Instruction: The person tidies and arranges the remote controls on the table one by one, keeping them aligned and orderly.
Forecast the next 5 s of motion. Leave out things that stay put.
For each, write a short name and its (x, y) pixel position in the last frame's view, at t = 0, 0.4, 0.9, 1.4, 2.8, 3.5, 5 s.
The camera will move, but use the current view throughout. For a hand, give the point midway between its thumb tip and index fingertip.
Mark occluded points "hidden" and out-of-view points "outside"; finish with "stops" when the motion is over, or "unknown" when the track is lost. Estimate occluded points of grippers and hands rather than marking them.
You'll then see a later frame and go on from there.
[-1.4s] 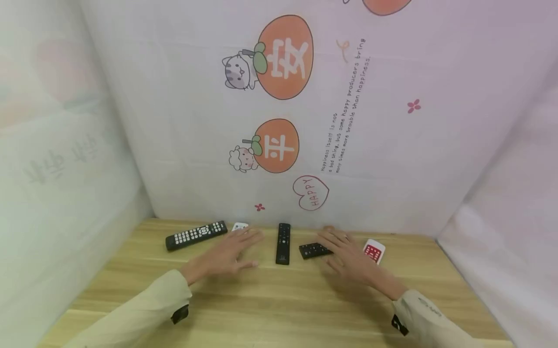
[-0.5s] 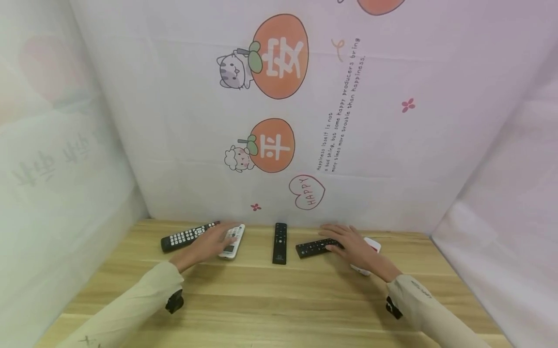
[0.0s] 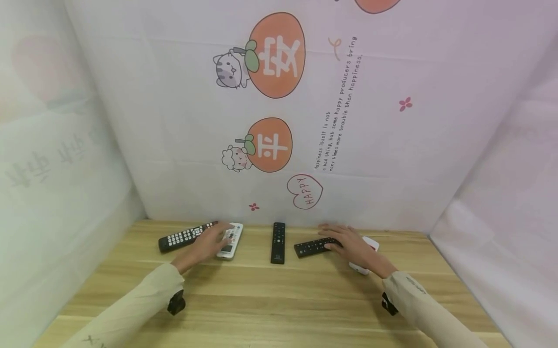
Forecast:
long black remote control: (316, 246) (316, 247) (316, 248) (315, 246) (316, 252) (313, 259) (303, 297)
right hand: (327, 240) (328, 242) (326, 246) (323, 245) (322, 244) (322, 253) (313, 288)

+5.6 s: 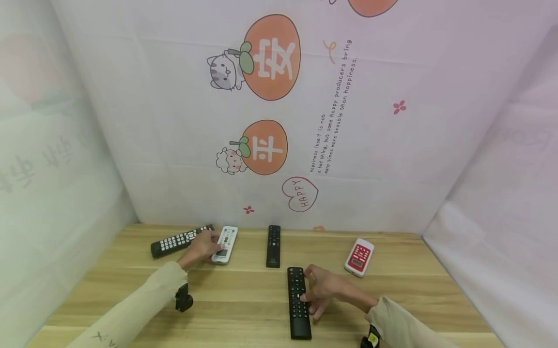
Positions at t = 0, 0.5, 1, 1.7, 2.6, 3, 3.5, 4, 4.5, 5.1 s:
red and white remote control: (359, 257) (359, 257) (359, 257) (359, 257) (359, 257) (359, 257) (361, 257) (348, 255) (343, 252) (334, 249)
right hand: (308, 287) (313, 282) (320, 272) (332, 244) (360, 251) (363, 258) (361, 261) (350, 251) (344, 245) (341, 239)

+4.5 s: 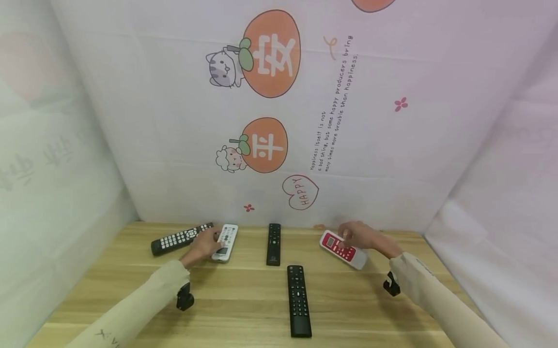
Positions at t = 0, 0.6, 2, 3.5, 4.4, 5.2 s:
red and white remote control: (344, 250) (335, 248) (327, 283) (323, 296) stops
right hand: (345, 243) (341, 237) (333, 267) (329, 282) (327, 270) (306, 246)

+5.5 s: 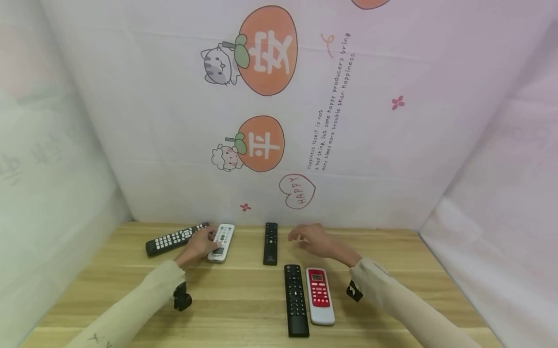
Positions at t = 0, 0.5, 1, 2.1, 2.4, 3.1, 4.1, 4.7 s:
slim black remote control: (270, 244) (270, 244) (270, 244) (281, 244) (285, 243) (295, 235) (317, 235) (321, 242)
right hand: (299, 242) (289, 235) (283, 241) (288, 246) (289, 245) (297, 232) (319, 220) (323, 227)

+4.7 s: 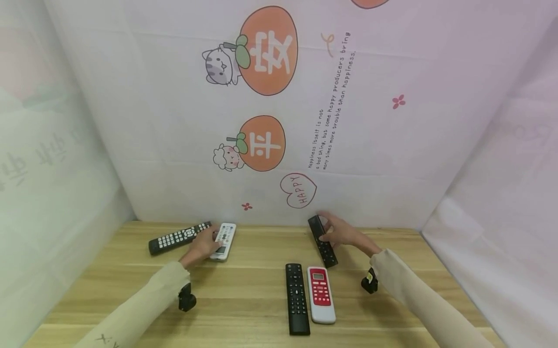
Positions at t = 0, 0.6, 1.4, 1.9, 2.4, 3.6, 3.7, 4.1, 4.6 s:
slim black remote control: (323, 241) (325, 245) (326, 243) (329, 243) (334, 242) (342, 269) (342, 275) (343, 289) (344, 291)
right hand: (324, 227) (325, 235) (330, 241) (334, 243) (336, 240) (350, 263) (349, 267) (349, 280) (351, 281)

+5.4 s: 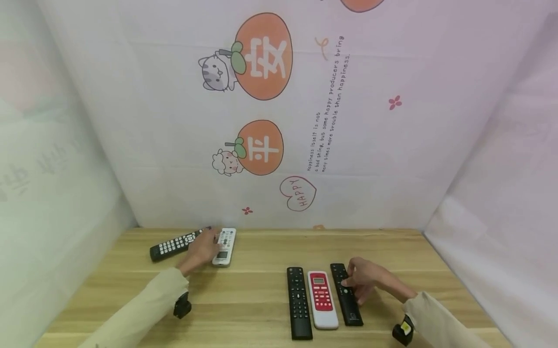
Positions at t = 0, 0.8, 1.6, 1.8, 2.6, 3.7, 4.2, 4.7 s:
white remote control: (224, 246) (225, 247) (227, 252) (226, 256) (220, 260) (237, 258) (248, 277) (263, 291)
left hand: (225, 238) (232, 242) (233, 252) (234, 256) (231, 256) (240, 249) (250, 271) (264, 282)

